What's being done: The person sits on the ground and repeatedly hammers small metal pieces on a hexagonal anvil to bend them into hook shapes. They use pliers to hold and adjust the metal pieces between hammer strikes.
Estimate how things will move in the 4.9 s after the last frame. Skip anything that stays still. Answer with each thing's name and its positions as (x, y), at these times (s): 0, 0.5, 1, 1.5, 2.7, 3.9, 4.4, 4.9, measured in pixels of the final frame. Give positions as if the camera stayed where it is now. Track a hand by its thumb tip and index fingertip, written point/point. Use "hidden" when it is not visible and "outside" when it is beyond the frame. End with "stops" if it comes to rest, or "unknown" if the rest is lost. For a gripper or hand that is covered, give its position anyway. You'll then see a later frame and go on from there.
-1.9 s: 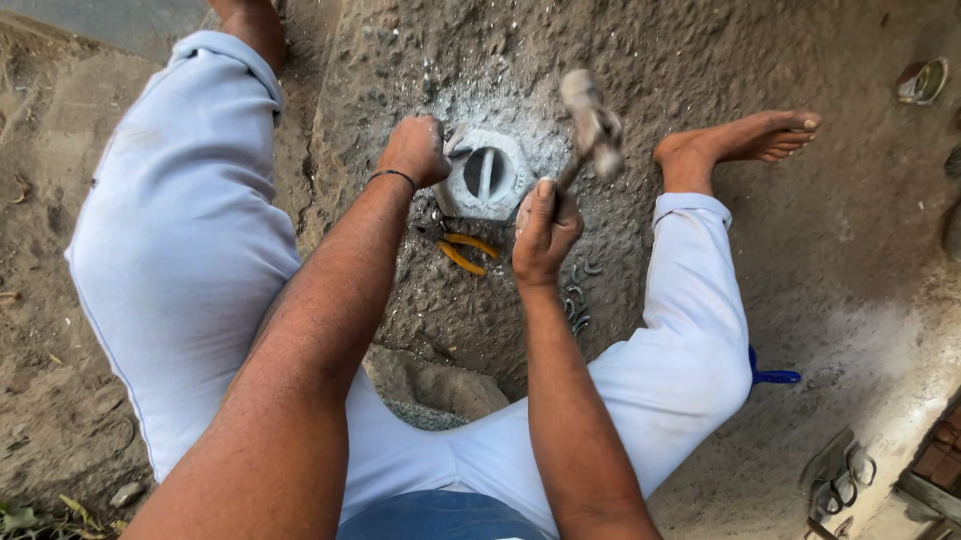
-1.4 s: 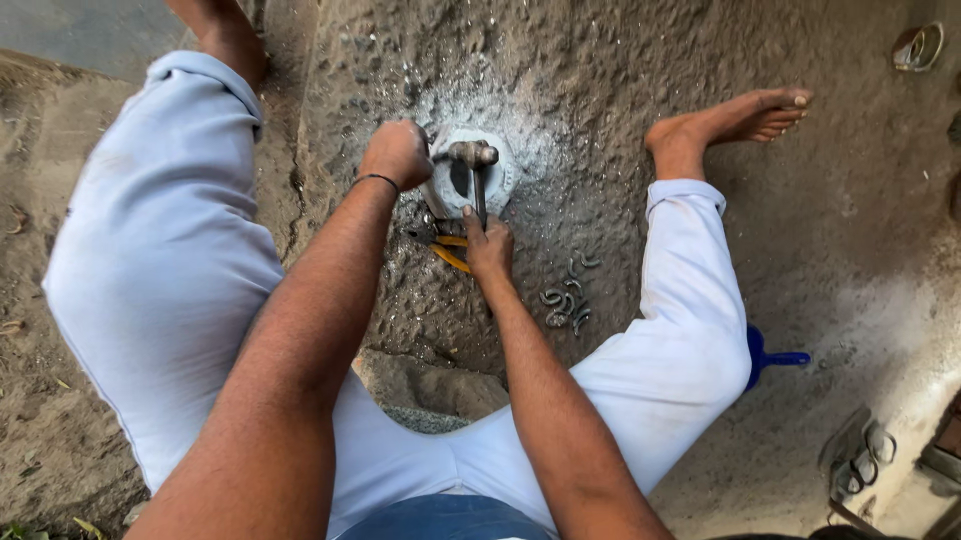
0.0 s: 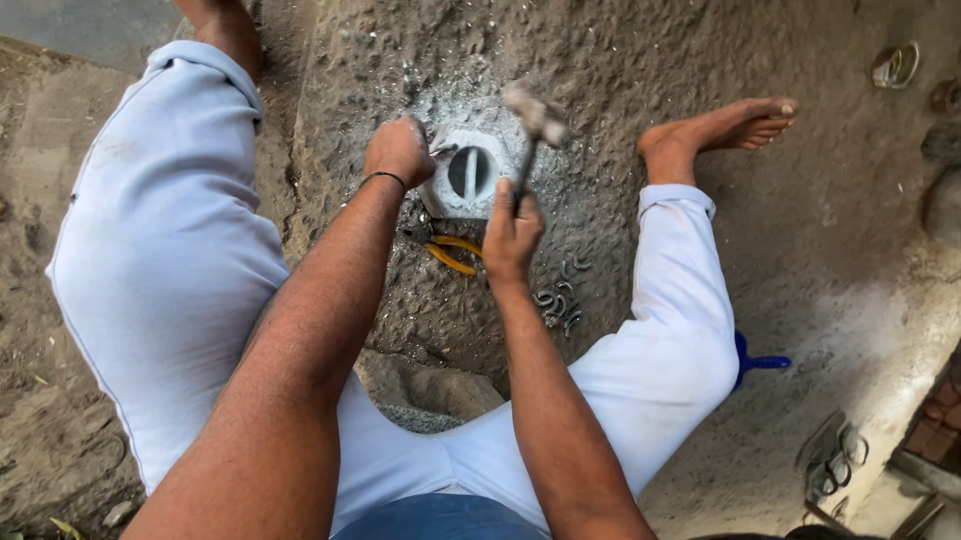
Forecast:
ball-peen hammer: (530, 147) (468, 184) (542, 168) (575, 149) (540, 175) (472, 179) (518, 175) (574, 145)
right hand: (505, 184)/(495, 206) (456, 208)/(453, 231) (513, 198)/(497, 210) (536, 187)/(519, 210) (506, 193)/(495, 214) (469, 199)/(462, 223) (502, 188)/(490, 218) (526, 186)/(516, 213)

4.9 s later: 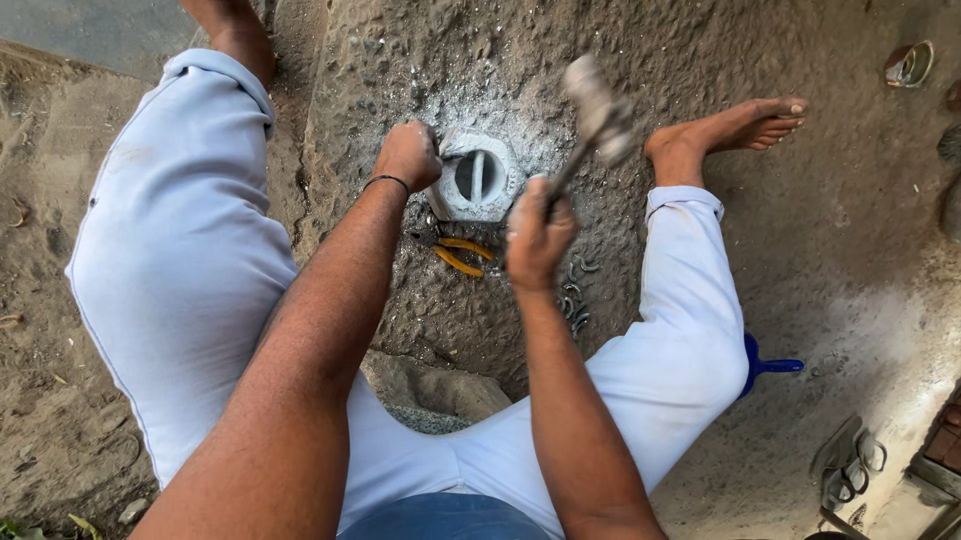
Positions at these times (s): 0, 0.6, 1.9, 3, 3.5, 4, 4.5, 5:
ball-peen hammer: (580, 147) (548, 150) (428, 263) stops
small thin metal rod: (449, 158) (450, 160) (482, 144) hidden hidden hidden hidden hidden
left hand: (427, 159)/(437, 156) (428, 165)/(435, 152) (480, 146)/(480, 150) (531, 95)/(518, 78) (517, 96)/(509, 77) (496, 100)/(504, 89) stops
right hand: (532, 188)/(522, 216) (510, 192)/(502, 213) (487, 190)/(491, 202) (491, 186)/(502, 187) (489, 188)/(494, 189) (484, 186)/(493, 188) (484, 191)/(496, 188) (473, 200)/(482, 196)

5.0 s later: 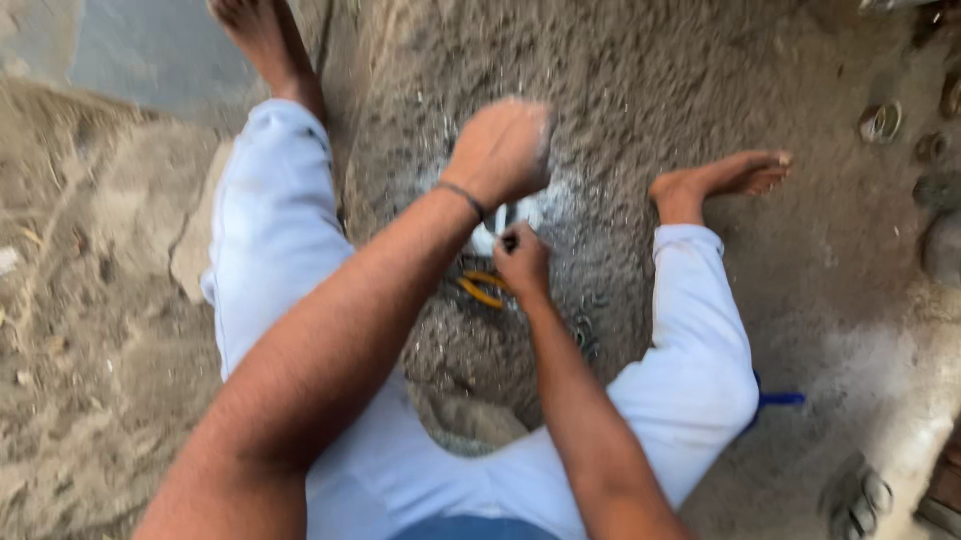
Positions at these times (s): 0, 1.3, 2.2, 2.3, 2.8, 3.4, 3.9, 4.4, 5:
small thin metal rod: hidden hidden (570, 176) (576, 180) (541, 183) (535, 185) (530, 187) hidden hidden
left hand: (533, 151)/(534, 144) (522, 150)/(521, 145) (575, 181)/(579, 166) (561, 180)/(569, 167) (528, 198)/(532, 183) (527, 180)/(522, 161) (540, 184)/(511, 183) (533, 191)/(535, 191) (533, 179)/(527, 166)
right hand: (497, 235)/(506, 232) (507, 232)/(518, 231) (570, 188)/(584, 187) (580, 189)/(591, 182) (548, 187)/(559, 188) (503, 225)/(510, 224) (532, 190)/(537, 199) (549, 186)/(550, 182) (503, 218)/(513, 216)

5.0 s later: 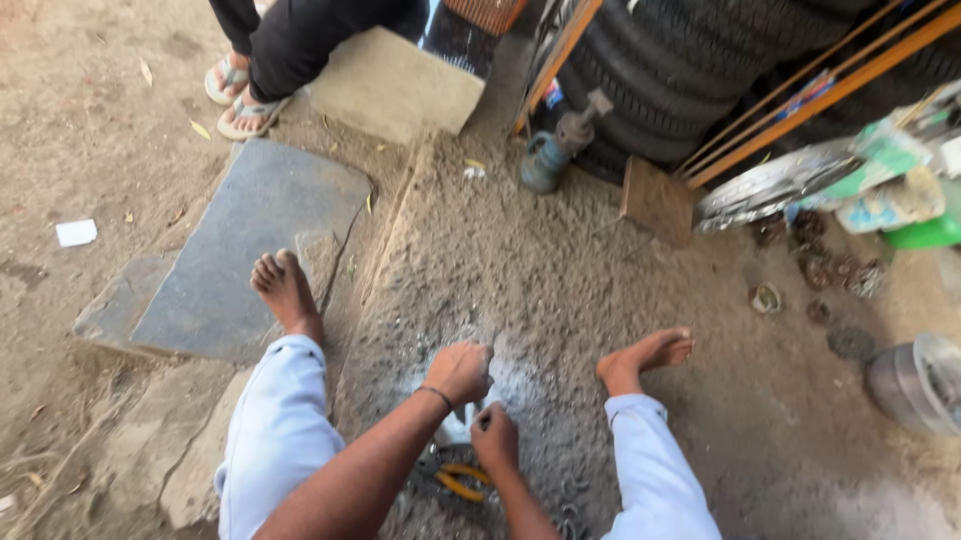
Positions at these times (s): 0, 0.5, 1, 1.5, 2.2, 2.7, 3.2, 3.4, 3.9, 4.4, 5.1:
ball-peen hammer: (434, 484) (434, 484) (434, 484) (434, 484) (434, 484) (434, 484) (420, 483) (423, 483) (468, 444) (476, 411) (487, 397)
small thin metal rod: hidden hidden hidden hidden (502, 384) (494, 386) (435, 405) (438, 404) (444, 399) stops
left hand: (489, 377)/(482, 367) (478, 385)/(472, 375) (473, 378)/(470, 375) (470, 379)/(467, 373) (489, 376)/(500, 364) (469, 384)/(463, 384) (418, 405)/(421, 406) (425, 410)/(420, 409) (425, 407)/(429, 410) (430, 404)/(433, 407) (433, 398)/(427, 406)
right hand: (473, 416)/(481, 413) (471, 424)/(480, 422) (474, 422)/(484, 422) (469, 427)/(479, 425) (495, 389)/(509, 385) (496, 395)/(507, 388) (418, 502)/(423, 481) (419, 501)/(427, 474) (480, 480)/(477, 511) (479, 442)/(480, 465) (485, 424)/(487, 452)

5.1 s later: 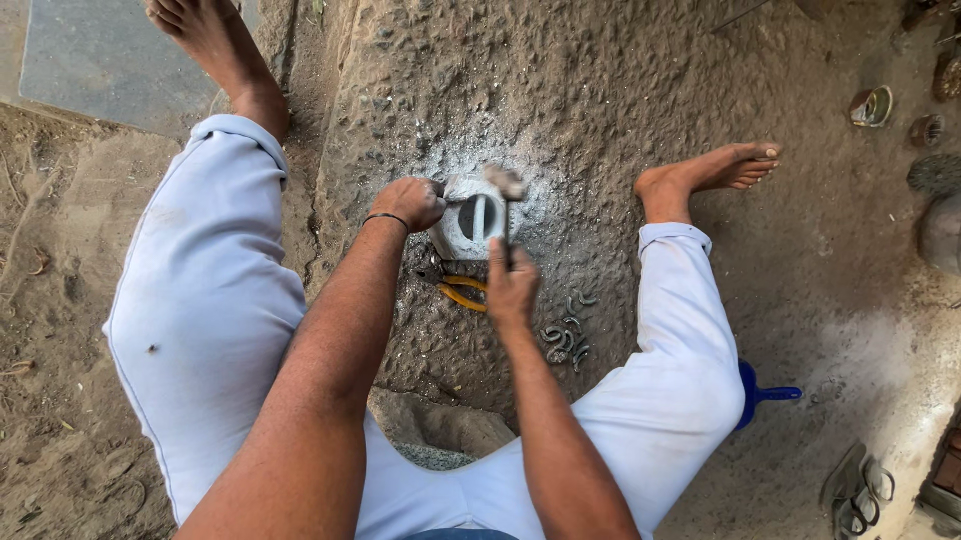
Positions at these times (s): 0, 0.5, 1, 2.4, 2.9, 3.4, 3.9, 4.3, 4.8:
ball-peen hammer: (505, 213) (478, 220) (470, 231) (533, 214) (525, 207) (470, 232) (526, 238) (551, 189) (512, 200)
right hand: (496, 238)/(495, 266) (478, 249)/(478, 277) (466, 254)/(465, 283) (502, 243)/(492, 267) (500, 240)/(491, 260) (460, 257)/(461, 280) (499, 249)/(490, 270) (526, 234)/(513, 259) (495, 235)/(490, 263)

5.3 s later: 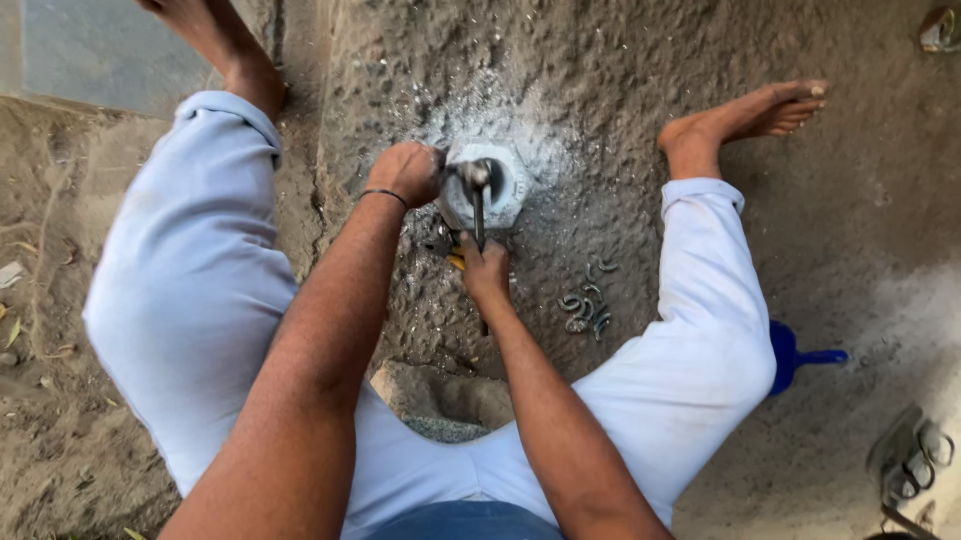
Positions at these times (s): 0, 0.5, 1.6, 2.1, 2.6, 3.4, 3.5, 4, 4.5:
ball-peen hammer: (479, 207) (581, 163) (577, 148) (522, 158) (518, 171) (556, 164) (508, 187) (534, 176) (476, 192)
left hand: (432, 170)/(430, 179) (446, 176)/(446, 166) (447, 179)/(447, 167) (447, 178)/(445, 170) (449, 177)/(444, 172) (442, 172)/(443, 163) (444, 174)/(440, 165) (439, 173)/(439, 166) (439, 169)/(446, 161)
right hand: (463, 229)/(462, 253) (540, 201)/(526, 224) (538, 192)/(529, 217) (505, 198)/(503, 226) (501, 202)/(499, 230) (514, 204)/(509, 233) (491, 207)/(486, 233) (508, 207)/(499, 235) (470, 214)/(472, 243)

